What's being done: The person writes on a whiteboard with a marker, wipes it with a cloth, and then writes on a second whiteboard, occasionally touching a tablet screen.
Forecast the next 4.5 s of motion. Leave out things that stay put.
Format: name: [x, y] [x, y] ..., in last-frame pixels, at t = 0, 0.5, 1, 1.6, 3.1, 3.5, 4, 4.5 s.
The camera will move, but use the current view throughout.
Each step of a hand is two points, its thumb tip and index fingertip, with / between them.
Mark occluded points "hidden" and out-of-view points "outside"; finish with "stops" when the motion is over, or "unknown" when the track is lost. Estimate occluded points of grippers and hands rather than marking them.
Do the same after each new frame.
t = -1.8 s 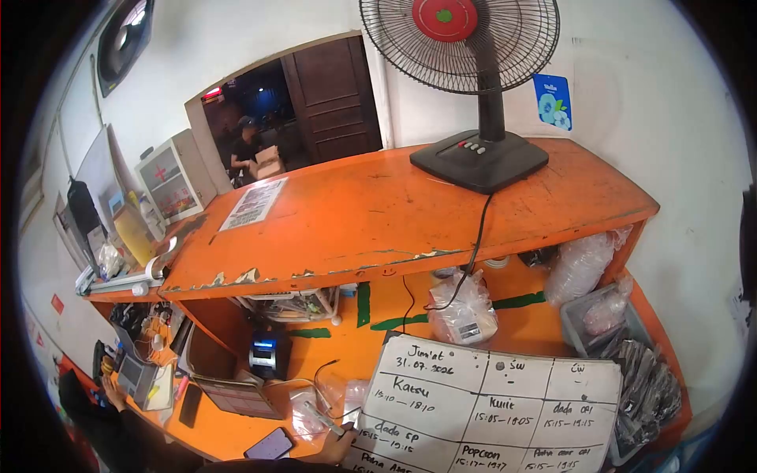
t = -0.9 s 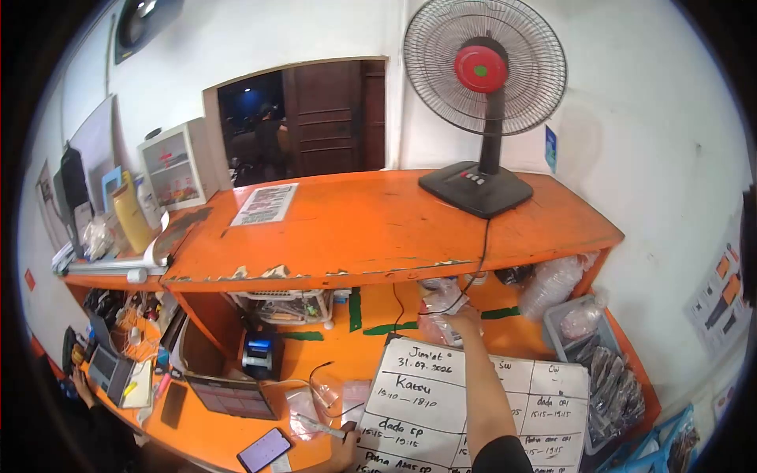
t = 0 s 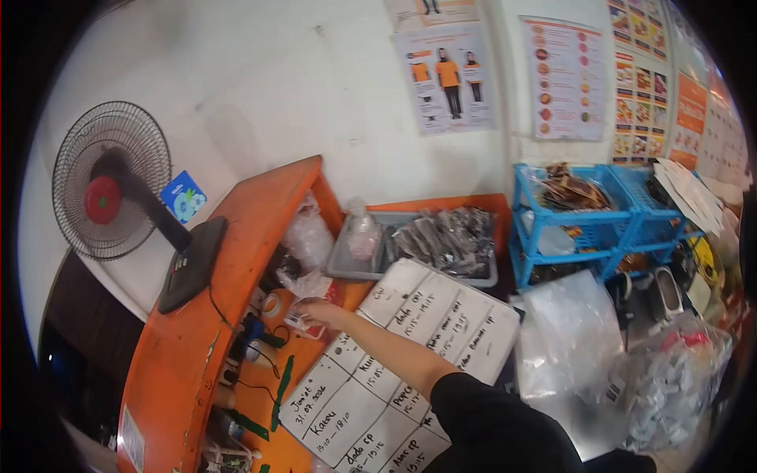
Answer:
white whiteboard marker: hidden hidden hidden hidden [411, 469] outside [414, 464] outside
left hand: [350, 466]/[343, 459] outside/[401, 463] outside outside outside/[436, 466] outside outside outside
right hand: [293, 306]/[292, 305] [441, 412]/[433, 399] outside outside outside outside outside outside

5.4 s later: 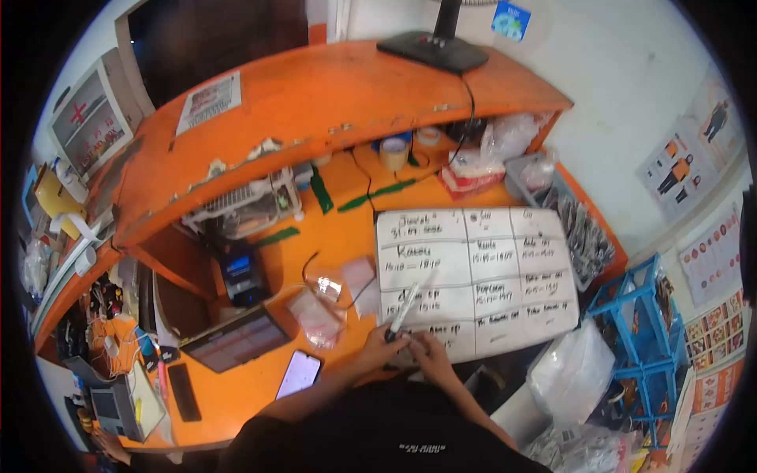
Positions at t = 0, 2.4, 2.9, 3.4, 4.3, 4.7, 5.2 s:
white whiteboard marker: [403, 310] hidden hidden hidden [397, 284] [396, 311] [447, 307]
black marker cap: [390, 335] hidden hidden hidden [382, 309] hidden hidden
crumpled white tissue: [408, 339] hidden hidden hidden [410, 320] [414, 340] [449, 349]

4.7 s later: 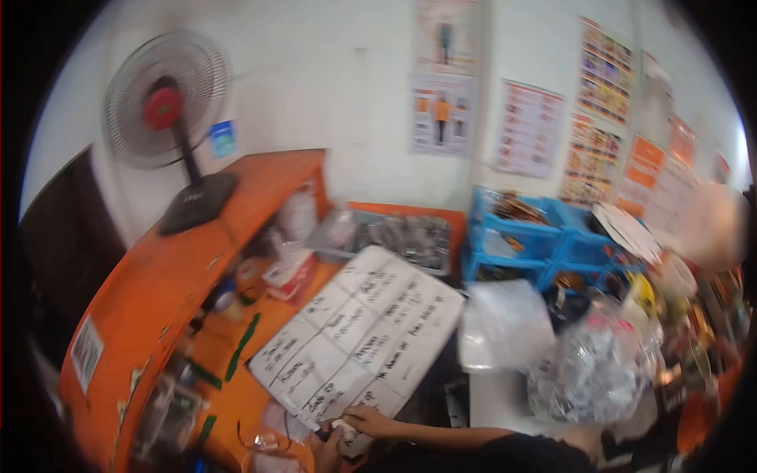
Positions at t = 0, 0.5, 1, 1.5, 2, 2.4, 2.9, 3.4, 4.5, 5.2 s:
white whiteboard marker: [310, 422] [335, 392] [350, 396] [307, 414] [272, 427] [297, 422] [297, 425] [251, 432] [356, 361] [304, 393]
black marker cap: hidden hidden hidden hidden hidden hidden hidden [283, 436] [285, 450] [304, 437]
crumpled white tissue: [344, 429] [372, 414] [386, 429] [386, 438] [346, 382] [318, 353] [283, 394] [305, 433] hidden hidden
left hand: [338, 426]/[330, 423] [364, 417]/[358, 414] [371, 420]/[372, 419] [385, 428]/[379, 419] [290, 425]/[295, 426] [308, 426]/[307, 424] [309, 428]/[302, 421] [267, 425]/[265, 407] [280, 453]/[297, 457] [315, 432]/[307, 428]
right hand: [342, 418]/[342, 415] [372, 413]/[370, 411] [391, 422]/[389, 425] [391, 429]/[393, 423] [344, 384]/[340, 377] [323, 357]/[317, 355] [290, 403]/[285, 402] [298, 427]/[295, 424] [335, 355]/[337, 362] [292, 398]/[286, 390]

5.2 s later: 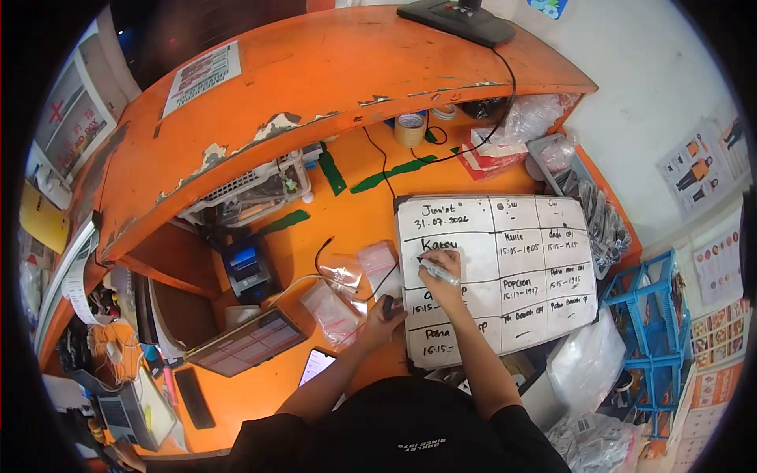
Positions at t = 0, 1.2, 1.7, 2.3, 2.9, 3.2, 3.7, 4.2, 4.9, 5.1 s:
white whiteboard marker: [439, 272] [448, 264] [465, 261] [453, 308] [412, 266] [372, 270] [387, 266] [387, 267] [497, 304] [494, 316]
black marker cap: [388, 306] [387, 307] [389, 306] [423, 328] [427, 297] [380, 299] [387, 297] [395, 295] [469, 317] [458, 324]
crumpled white tissue: hidden hidden hidden hidden [507, 280] [515, 268] [526, 250] [504, 265] hidden hidden
left hand: [404, 311]/[400, 300] [405, 311]/[396, 307] [403, 307]/[393, 299] [438, 327]/[443, 322] [439, 298]/[438, 284] [388, 295]/[389, 289] [408, 295]/[414, 287] [403, 295]/[405, 282] [468, 321]/[462, 311] [463, 328]/[457, 316]
right hand: [421, 267]/[424, 255] [431, 263]/[434, 256] [438, 260]/[437, 258] [431, 312]/[434, 316] [504, 282]/[507, 274] [551, 249]/[552, 243] [526, 254]/[526, 247] [506, 267]/[504, 261] [473, 304]/[473, 311] [470, 305]/[466, 319]

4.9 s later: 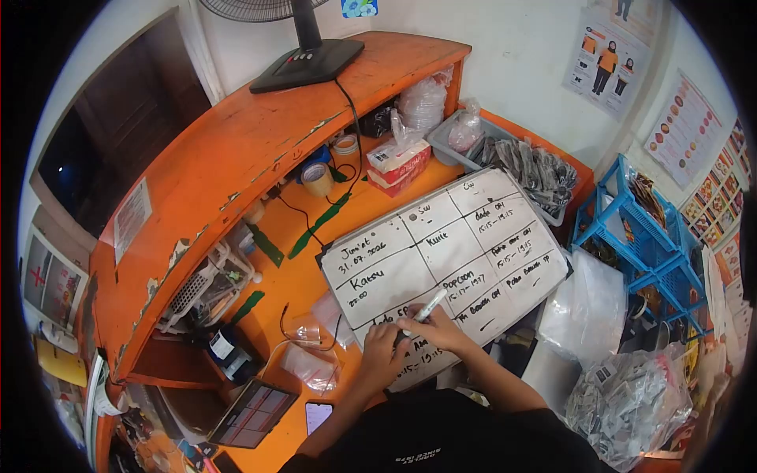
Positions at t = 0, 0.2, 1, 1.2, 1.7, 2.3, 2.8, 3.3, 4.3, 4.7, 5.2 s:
white whiteboard marker: [428, 309] [434, 320] [455, 251] [452, 251] [456, 247] [459, 246] [446, 259] [426, 325] [424, 318] [442, 352] [316, 330]
black marker cap: [406, 331] [399, 341] hidden hidden hidden hidden [373, 328] [388, 345] hidden hidden [331, 355]
left hand: [405, 335]/[399, 328] [404, 343]/[396, 334] [365, 331]/[373, 345] [366, 329]/[373, 344] [366, 330]/[372, 345] [367, 331]/[373, 345] [374, 331]/[375, 328] [392, 350]/[390, 338] [437, 355]/[442, 353] [435, 368]/[456, 354] [334, 348]/[335, 344]
right hand: [399, 319]/[409, 324] [401, 321]/[408, 333] [436, 256]/[438, 250] [433, 256]/[436, 251] [437, 251]/[440, 247] [443, 247]/[445, 244] [422, 262]/[419, 262] [407, 316]/[398, 331] [438, 376]/[450, 366] [438, 378]/[450, 364] [447, 374]/[450, 365]

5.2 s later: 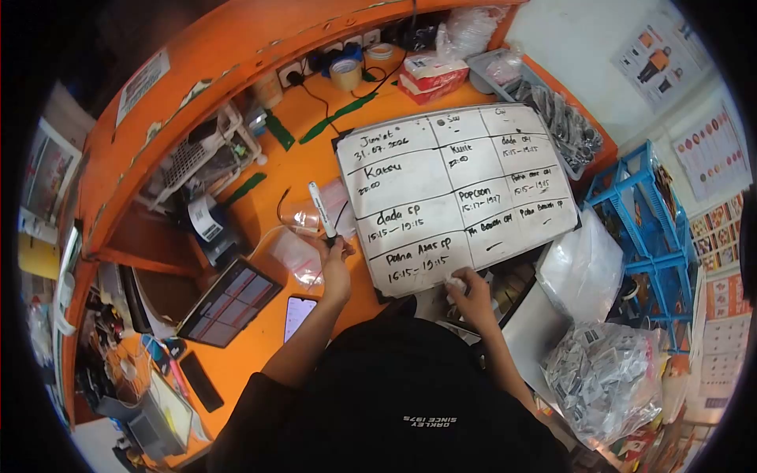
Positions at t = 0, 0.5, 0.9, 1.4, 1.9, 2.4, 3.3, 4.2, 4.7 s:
white whiteboard marker: [321, 210] [324, 254] [337, 263] [342, 257] [340, 260] [341, 255] [438, 315] [419, 284] [424, 283]
black marker cap: [330, 241] hidden hidden hidden [371, 288] [388, 277] hidden hidden hidden
crumpled white tissue: [455, 285] [467, 257] [462, 259] [442, 260] [428, 271] [410, 286] hidden hidden hidden
left hand: [335, 234]/[337, 230] [348, 252]/[353, 258] [364, 264]/[374, 258] [372, 265]/[381, 259] [368, 264]/[377, 259] [378, 247]/[399, 228] [398, 322]/[394, 319] [366, 250]/[375, 266] [370, 252]/[375, 270]
right hand: [450, 284]/[454, 275] [463, 255]/[467, 246] [463, 257]/[463, 249] [446, 266]/[441, 255] [397, 288]/[385, 278] [410, 277]/[411, 271] [407, 312]/[411, 319] [402, 277]/[406, 272] [408, 277]/[413, 272]

